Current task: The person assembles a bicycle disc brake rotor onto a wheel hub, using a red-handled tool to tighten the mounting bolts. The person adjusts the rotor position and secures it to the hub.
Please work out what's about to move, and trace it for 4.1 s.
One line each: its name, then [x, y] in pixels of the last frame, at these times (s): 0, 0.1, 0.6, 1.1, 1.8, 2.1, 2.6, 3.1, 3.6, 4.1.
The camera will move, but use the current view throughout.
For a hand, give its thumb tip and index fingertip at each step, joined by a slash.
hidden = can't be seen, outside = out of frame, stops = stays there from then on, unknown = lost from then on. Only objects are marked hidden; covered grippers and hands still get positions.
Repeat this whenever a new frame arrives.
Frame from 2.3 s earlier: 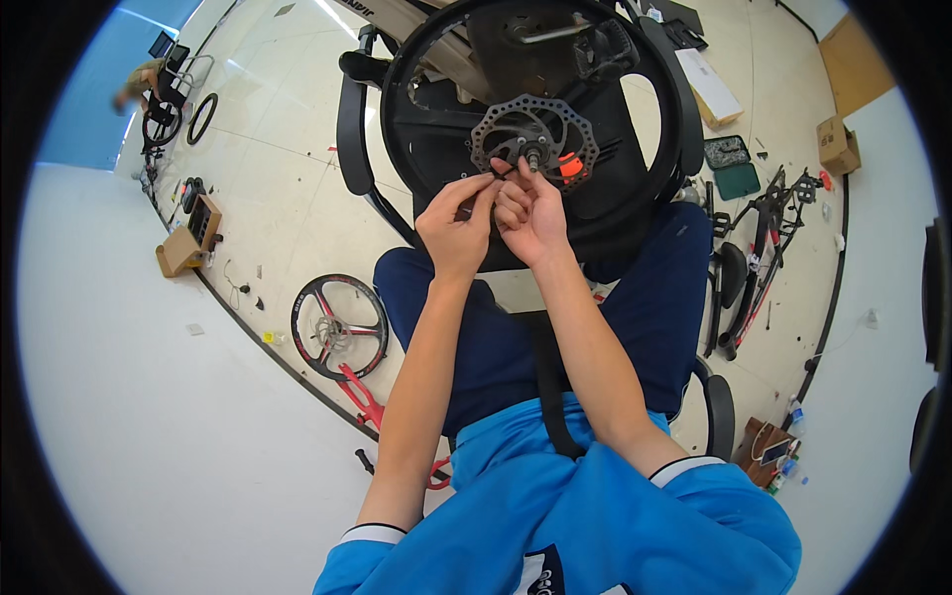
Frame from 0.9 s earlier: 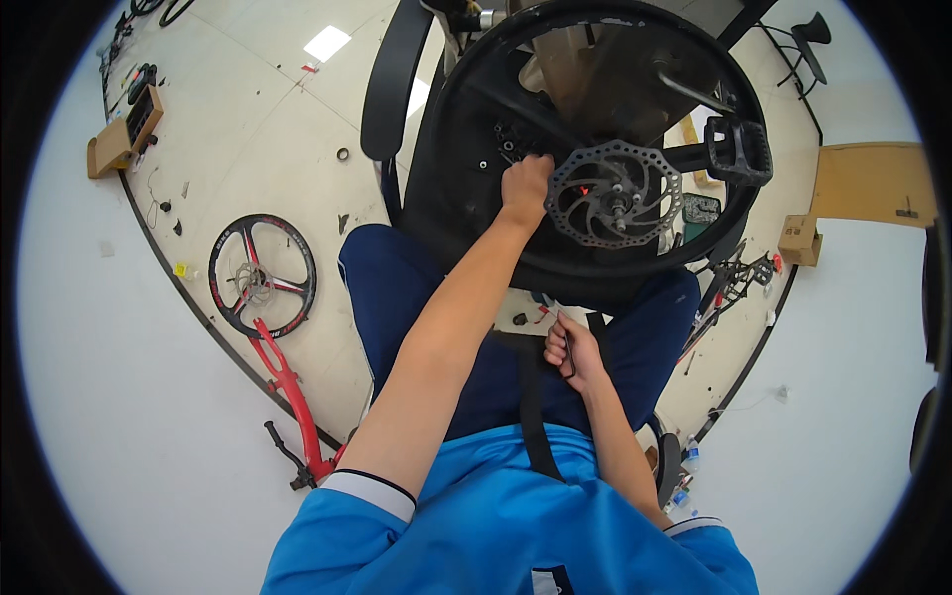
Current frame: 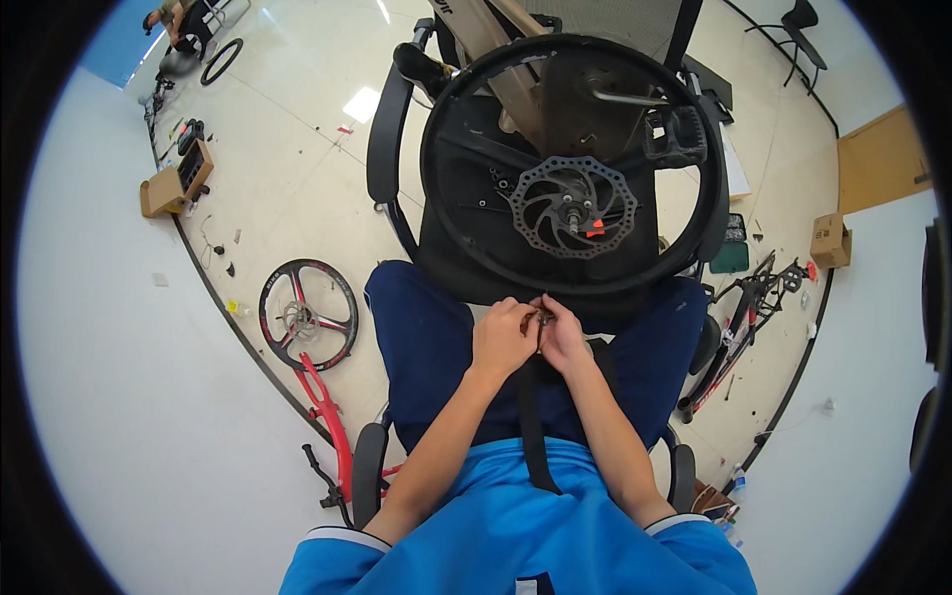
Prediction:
black hex key: [540, 330] [531, 318] [501, 299] [491, 303] [510, 306] [552, 290] [587, 257] [591, 240] stops
left hand: [539, 317]/[536, 312] [538, 319]/[534, 311] [498, 319]/[492, 313] [491, 326]/[489, 317] [506, 332]/[507, 321] [528, 317]/[531, 305] [587, 302]/[600, 282] [591, 279]/[598, 265] [588, 270]/[590, 252] [591, 279]/[596, 257]
right hand: [545, 293]/[530, 301] [537, 289]/[522, 298] [505, 277]/[486, 276] [516, 235]/[515, 233] [525, 288]/[520, 282] [570, 275]/[543, 263] [595, 215]/[580, 219] [594, 205]/[580, 208] [598, 203]/[583, 208] [600, 208]/[580, 216]

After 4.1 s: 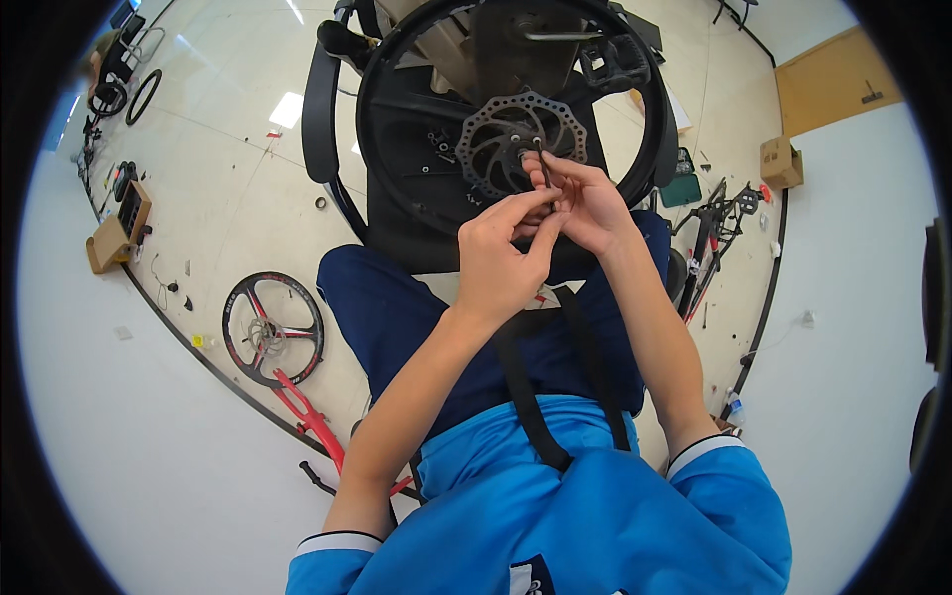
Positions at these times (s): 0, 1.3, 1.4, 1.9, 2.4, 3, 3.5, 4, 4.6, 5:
black hex key: [546, 176] [547, 185] [548, 185] [593, 218] [623, 251] [616, 250] [533, 247] [549, 193] [544, 174] [543, 163]
left hand: [556, 216]/[557, 193] [541, 205]/[553, 184] [541, 203]/[554, 184] [478, 200]/[482, 193] [546, 315]/[553, 306] [466, 204]/[468, 190] [458, 210]/[459, 198] [505, 157]/[508, 139] [508, 152]/[514, 137] [511, 149]/[516, 134]
right hand: [550, 148]/[531, 159] [544, 152]/[528, 161] [545, 154]/[529, 162] [594, 201]/[582, 195] [628, 252]/[620, 246] [619, 245]/[612, 242] [532, 199]/[522, 207] [531, 151]/[526, 165] [522, 144]/[526, 169] [524, 140]/[526, 162]

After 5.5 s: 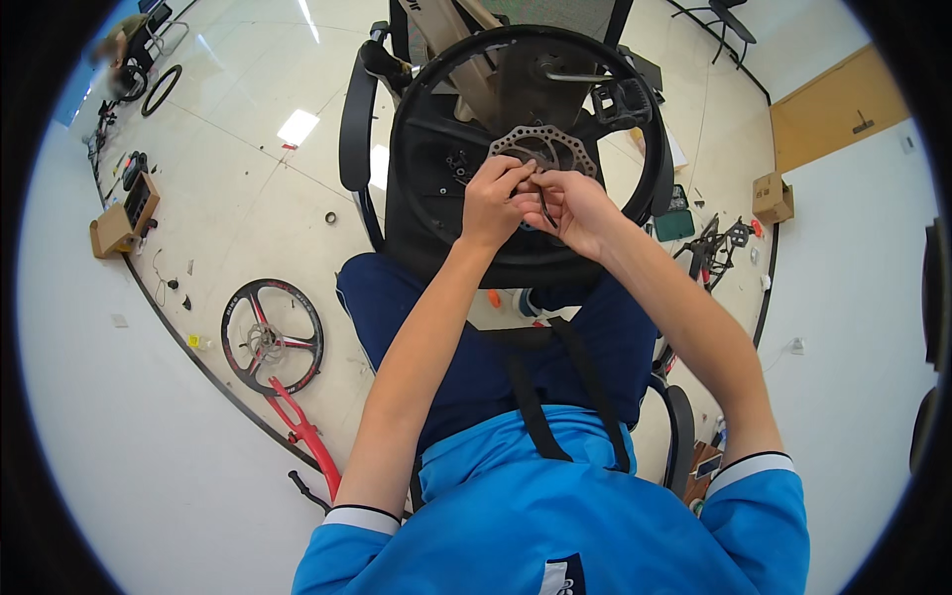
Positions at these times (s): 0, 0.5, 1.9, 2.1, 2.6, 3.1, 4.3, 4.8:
black hex key: [543, 202] [530, 195] [538, 198] [531, 189] [535, 272] [545, 322] [540, 321] [537, 317]
left hand: [527, 182]/[531, 163] [522, 179]/[528, 162] [515, 178]/[524, 161] [513, 181]/[531, 160] [525, 175]/[525, 163] [520, 175]/[524, 162] [507, 169]/[510, 163] [515, 173]/[506, 169]
right hand: [537, 173]/[522, 184] [539, 180]/[525, 177] [542, 176]/[532, 174] [540, 165]/[530, 175] [522, 237]/[530, 265] [533, 309]/[546, 325] [525, 308]/[536, 317] [522, 307]/[529, 314]

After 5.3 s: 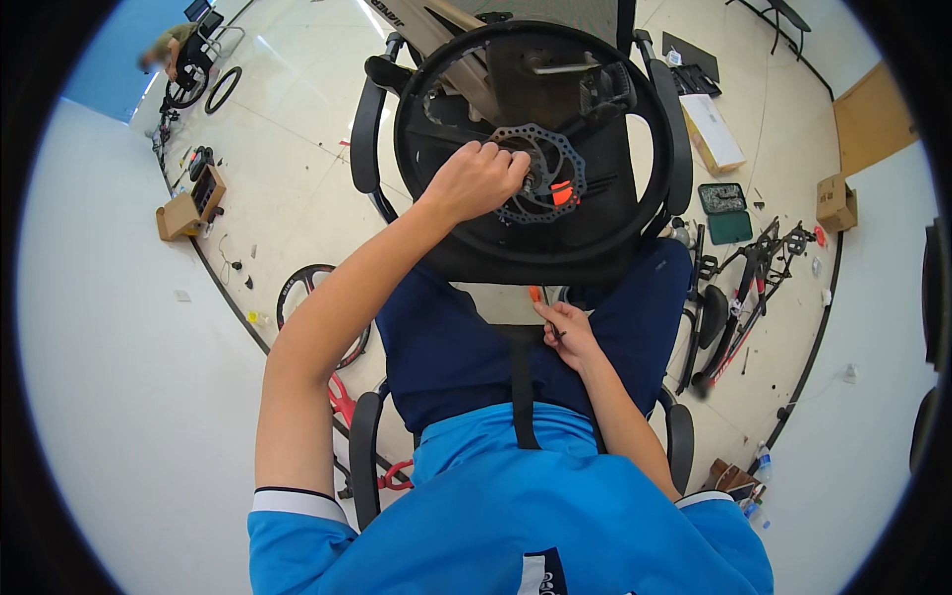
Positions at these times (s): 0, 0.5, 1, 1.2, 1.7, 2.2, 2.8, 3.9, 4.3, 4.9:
black hex key: [552, 315] [551, 315] [591, 272] [607, 230] hidden hidden hidden hidden hidden hidden
left hand: [513, 171]/[506, 168] [514, 173]/[494, 180] [521, 242]/[515, 234] [523, 226]/[520, 206] [536, 242]/[544, 217] [522, 232]/[526, 220] [514, 225]/[508, 214] [505, 238]/[494, 219] [514, 234]/[510, 228] [517, 288]/[520, 279]
right hand: [537, 306]/[545, 313] [537, 305]/[546, 314] [574, 269]/[585, 282] [593, 221]/[600, 229] [604, 201]/[604, 190] [575, 211]/[581, 204] [560, 253]/[556, 254] [539, 280]/[531, 291] [538, 285]/[525, 285] [539, 275]/[518, 282]

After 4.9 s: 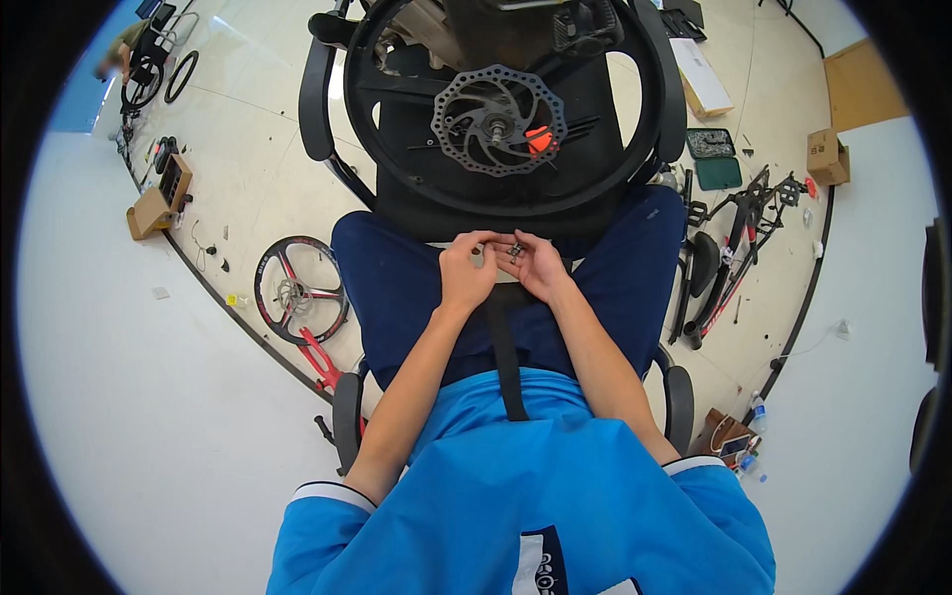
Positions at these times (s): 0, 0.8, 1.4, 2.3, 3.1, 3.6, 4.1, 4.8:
silver disc brake rotor: [498, 120] [498, 120] [498, 120] [498, 120] [498, 120] [501, 130] [468, 225] [501, 130]
handful of small dark bolts: [515, 251] [496, 257] hidden hidden [560, 160] stops
left hand: [495, 244]/[498, 235] [503, 257]/[500, 244] [500, 255]/[496, 251] [500, 245]/[501, 249] [462, 193]/[470, 193] [430, 134]/[458, 154] [402, 207]/[427, 193] [448, 125]/[456, 112]
right hand: [519, 228]/[496, 236] [508, 241]/[491, 239] [519, 230]/[531, 254] [574, 157]/[568, 142] [588, 151]/[577, 151] [555, 143]/[547, 154] [551, 264]/[540, 192] [549, 131]/[559, 108]

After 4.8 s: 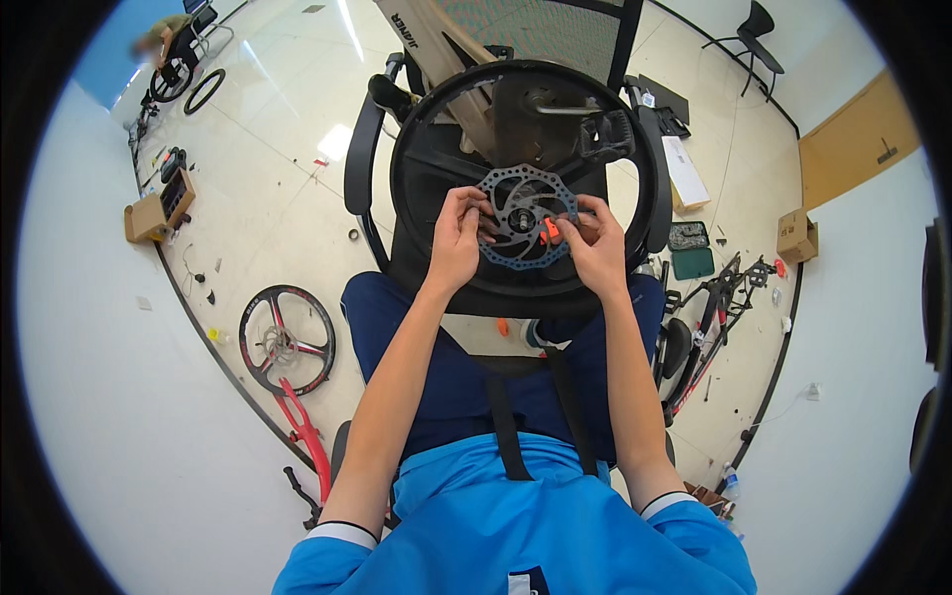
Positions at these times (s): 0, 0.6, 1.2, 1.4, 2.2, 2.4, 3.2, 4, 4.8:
small rotor bolt: hidden hidden hidden hidden [590, 235] [562, 223] [540, 214] [541, 217] [532, 209]
left hand: [476, 206]/[484, 196] [483, 195]/[493, 186] [477, 192]/[487, 188] [479, 193]/[489, 193] [478, 196]/[482, 203] [478, 193]/[483, 202] [479, 198]/[485, 207] [480, 196]/[487, 206] [504, 226]/[498, 201]
right hand: [560, 223]/[570, 203] [558, 221]/[561, 216] [580, 248]/[582, 243] [568, 256]/[568, 247] [592, 233]/[593, 226] [565, 230]/[565, 222] [544, 223]/[545, 213] [542, 222]/[548, 217] [536, 212]/[544, 212]

